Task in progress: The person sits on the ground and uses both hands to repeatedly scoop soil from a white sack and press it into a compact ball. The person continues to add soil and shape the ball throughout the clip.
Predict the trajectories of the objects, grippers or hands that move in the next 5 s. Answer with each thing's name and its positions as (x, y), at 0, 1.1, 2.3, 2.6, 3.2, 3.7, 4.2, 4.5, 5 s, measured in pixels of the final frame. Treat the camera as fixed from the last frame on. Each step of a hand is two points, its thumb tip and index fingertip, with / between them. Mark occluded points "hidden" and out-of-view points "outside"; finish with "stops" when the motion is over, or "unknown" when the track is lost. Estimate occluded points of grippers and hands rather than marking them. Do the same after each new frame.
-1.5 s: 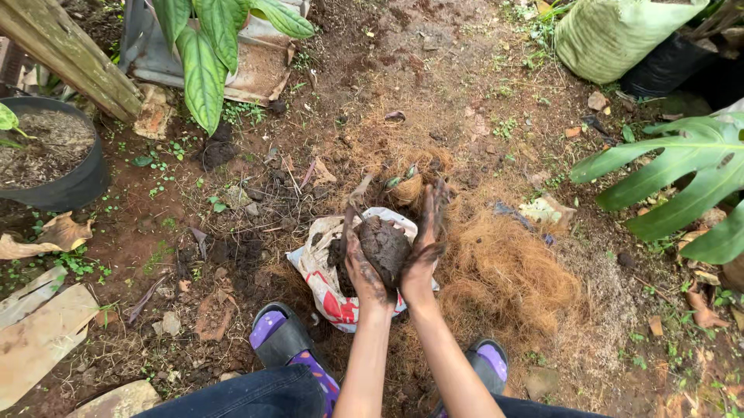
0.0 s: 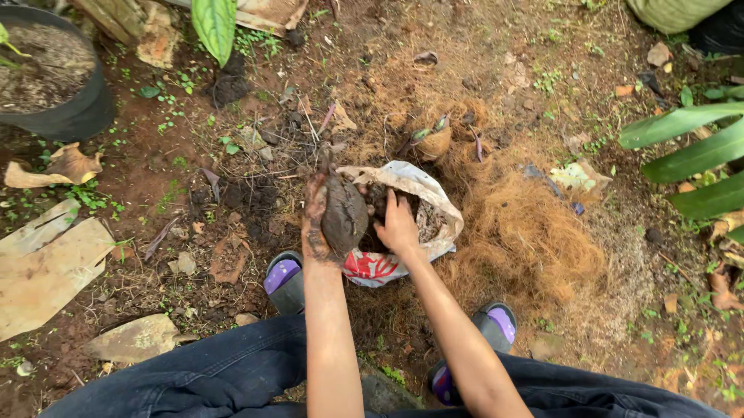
dark mud ball with plant stem: (344, 216) (403, 226) (411, 233) (400, 234) (385, 212) (403, 220) (407, 213) (410, 219) (412, 227)
left hand: (323, 192)/(330, 168) (388, 209)/(392, 187) (384, 213)/(392, 194) (371, 203)/(381, 188) (333, 195)/(365, 172) (338, 197)/(383, 159) (368, 194)/(390, 163) (377, 194)/(394, 184) (380, 197)/(407, 190)
right hand: (377, 222)/(394, 186) (425, 230)/(417, 213) (498, 225)/(444, 153) (438, 236)/(397, 188) (502, 257)/(459, 156) (535, 255)/(534, 165) (515, 216)/(493, 139) (461, 203)/(446, 155) (490, 222)/(438, 145)

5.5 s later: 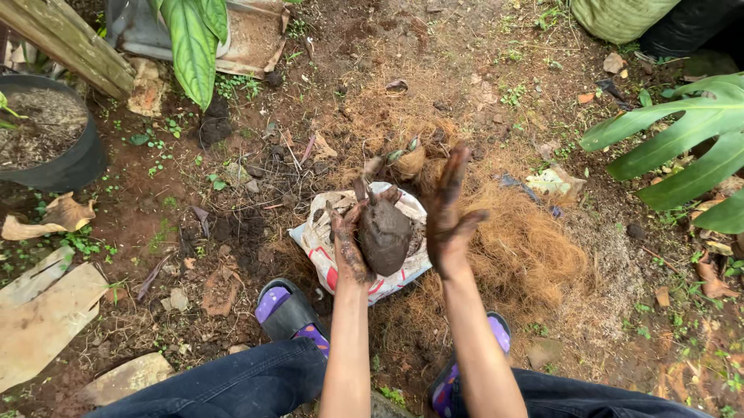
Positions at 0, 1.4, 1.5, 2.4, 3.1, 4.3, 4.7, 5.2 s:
dark mud ball with plant stem: (384, 235) (305, 240) (303, 232) (329, 234) (339, 233) (357, 236) (372, 249) (365, 239)
left hand: (345, 211)/(360, 201) (265, 230)/(276, 209) (271, 228)/(280, 210) (303, 220)/(307, 208) (318, 207)/(333, 190) (343, 217)/(327, 197) (354, 223)/(359, 201) (335, 216)/(366, 197)
right hand: (483, 220)/(446, 156) (354, 237)/(366, 215) (360, 235)/(371, 214) (377, 247)/(388, 217) (357, 258)/(347, 201) (382, 256)/(383, 256) (414, 233)/(406, 169) (396, 246)/(386, 199)

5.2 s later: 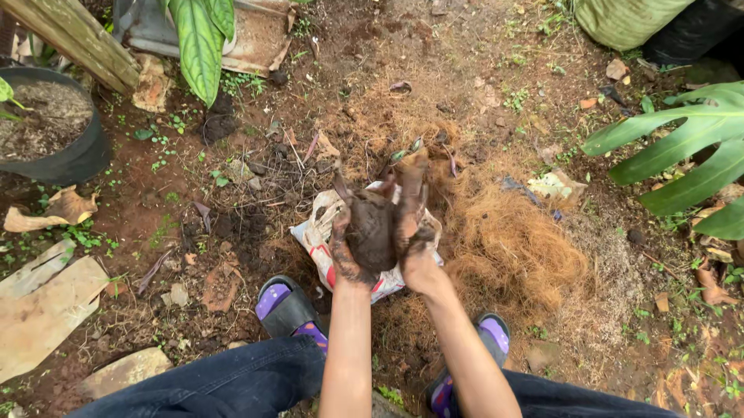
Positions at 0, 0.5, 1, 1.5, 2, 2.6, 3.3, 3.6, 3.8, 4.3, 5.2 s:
dark mud ball with plant stem: (372, 232) (354, 229) (386, 244) (372, 233) (365, 224) (382, 237) (387, 232) (380, 235) (392, 226) (382, 229) (392, 229)
left hand: (344, 210)/(373, 191) (325, 211)/(344, 185) (360, 214)/(376, 199) (344, 209)/(367, 196) (330, 215)/(344, 198) (345, 208)/(367, 183) (347, 206)/(373, 187) (333, 207)/(380, 193) (355, 204)/(375, 188) (343, 202)/(353, 192) (353, 201)/(375, 187)
right hand: (403, 238)/(393, 193) (389, 265)/(381, 234) (403, 212)/(386, 166) (451, 219)/(448, 180) (388, 259)/(383, 250) (453, 217)/(424, 148) (448, 211)/(441, 156) (453, 211)/(408, 158) (436, 211)/(409, 159) (468, 204)/(407, 164) (468, 226)/(422, 167)

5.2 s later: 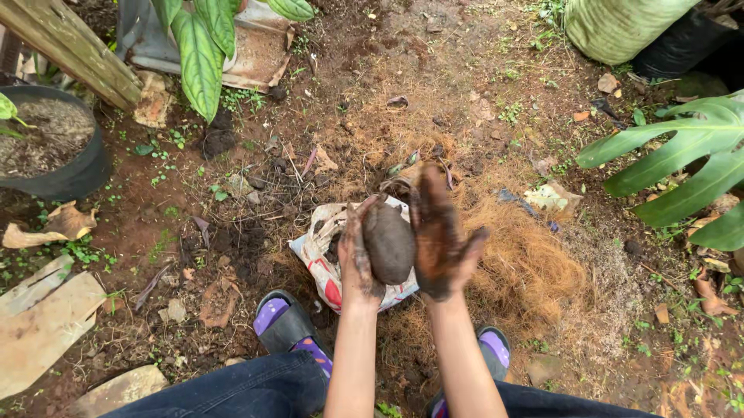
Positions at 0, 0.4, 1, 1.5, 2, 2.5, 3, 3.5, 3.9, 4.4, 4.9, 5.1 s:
dark mud ball with plant stem: (388, 243) (404, 242) (385, 238) (382, 233) (310, 235) (314, 234) (315, 239) (319, 241) (345, 253) (324, 258) (333, 247) (348, 247)
handful of dark soil: hidden hidden hidden hidden hidden (366, 243) (374, 235) (393, 224) (397, 230) (434, 214) (380, 231) (378, 241)
left hand: (350, 216)/(371, 202) (385, 220)/(380, 202) (353, 217)/(366, 199) (347, 213)/(353, 205) (280, 233)/(288, 209) (294, 226)/(297, 213) (296, 227)/(301, 218) (307, 228)/(309, 214) (340, 240)/(330, 223) (312, 238)/(311, 227) (305, 240)/(317, 215) (333, 245)/(329, 202)
right hand: (460, 240)/(416, 182) (465, 233)/(427, 180) (421, 238)/(440, 189) (401, 224)/(391, 188) (352, 245)/(361, 212) (363, 255)/(376, 232) (371, 246)/(382, 226) (392, 230)/(391, 213) (390, 237)/(390, 221) (442, 211)/(437, 198) (385, 227)/(381, 211) (379, 230)/(374, 224)

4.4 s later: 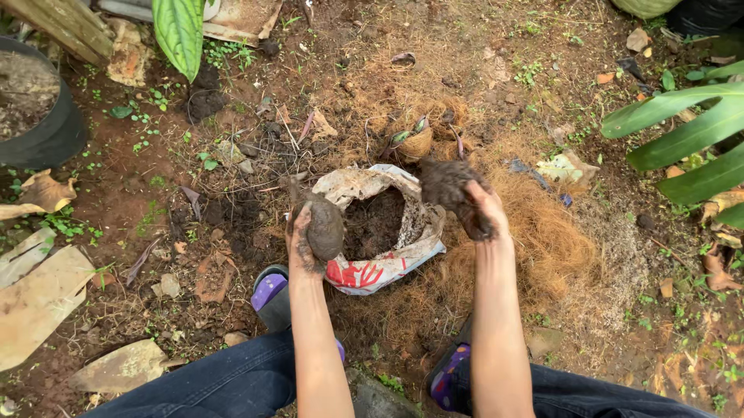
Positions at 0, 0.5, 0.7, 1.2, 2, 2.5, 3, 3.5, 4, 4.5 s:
dark mud ball with plant stem: (322, 229) (333, 220) (350, 222) (359, 221) (363, 214) (344, 211) (361, 214) (365, 214) (374, 211) (372, 210)
handful of dark soil: (444, 183) (383, 200) (381, 211) (386, 212) (444, 200) hidden hidden hidden hidden hidden
left hand: (310, 208)/(308, 194) (302, 212)/(314, 183) (334, 222)/(329, 170) (345, 211)/(338, 170) (339, 194)/(344, 164) (312, 190)/(315, 181) (331, 194)/(337, 172) (341, 190)/(333, 171) (357, 190)/(351, 175) (346, 190)/(336, 171)
right hand: (454, 182)/(448, 166) (389, 196)/(385, 178) (383, 200)/(377, 192) (384, 198)/(375, 191) (469, 179)/(461, 175) (417, 217)/(417, 168) (447, 218)/(419, 155) (405, 213)/(393, 163) (419, 213)/(396, 167) (403, 231)/(391, 202)

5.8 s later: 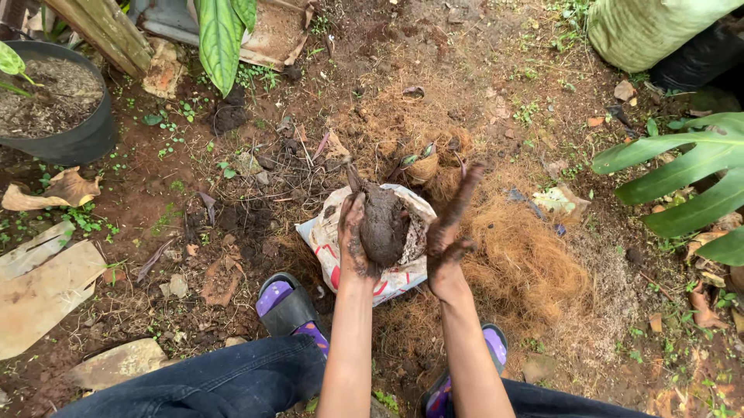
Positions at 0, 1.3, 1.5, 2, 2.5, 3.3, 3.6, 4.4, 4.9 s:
dark mud ball with plant stem: (382, 225) (345, 224) (344, 223) (361, 233) (360, 226) (367, 229) (367, 229) (357, 223) (352, 226)
handful of dark soil: hidden (383, 218) (386, 221) (393, 225) (429, 206) (434, 218) (441, 229) hidden hidden
left hand: (367, 206)/(368, 189) (320, 196)/(331, 189) (318, 202)/(329, 191) (333, 214)/(339, 200) (336, 209)/(346, 195) (339, 211)/(348, 196) (338, 208)/(349, 196) (326, 214)/(335, 194) (318, 216)/(342, 190)
right hand: (443, 241)/(427, 198) (381, 228)/(388, 206) (357, 265)/(347, 243) (391, 237)/(404, 213) (426, 219)/(424, 203) (438, 202)/(422, 208) (461, 206)/(440, 229) (430, 253)/(425, 199) (466, 249)/(447, 196)

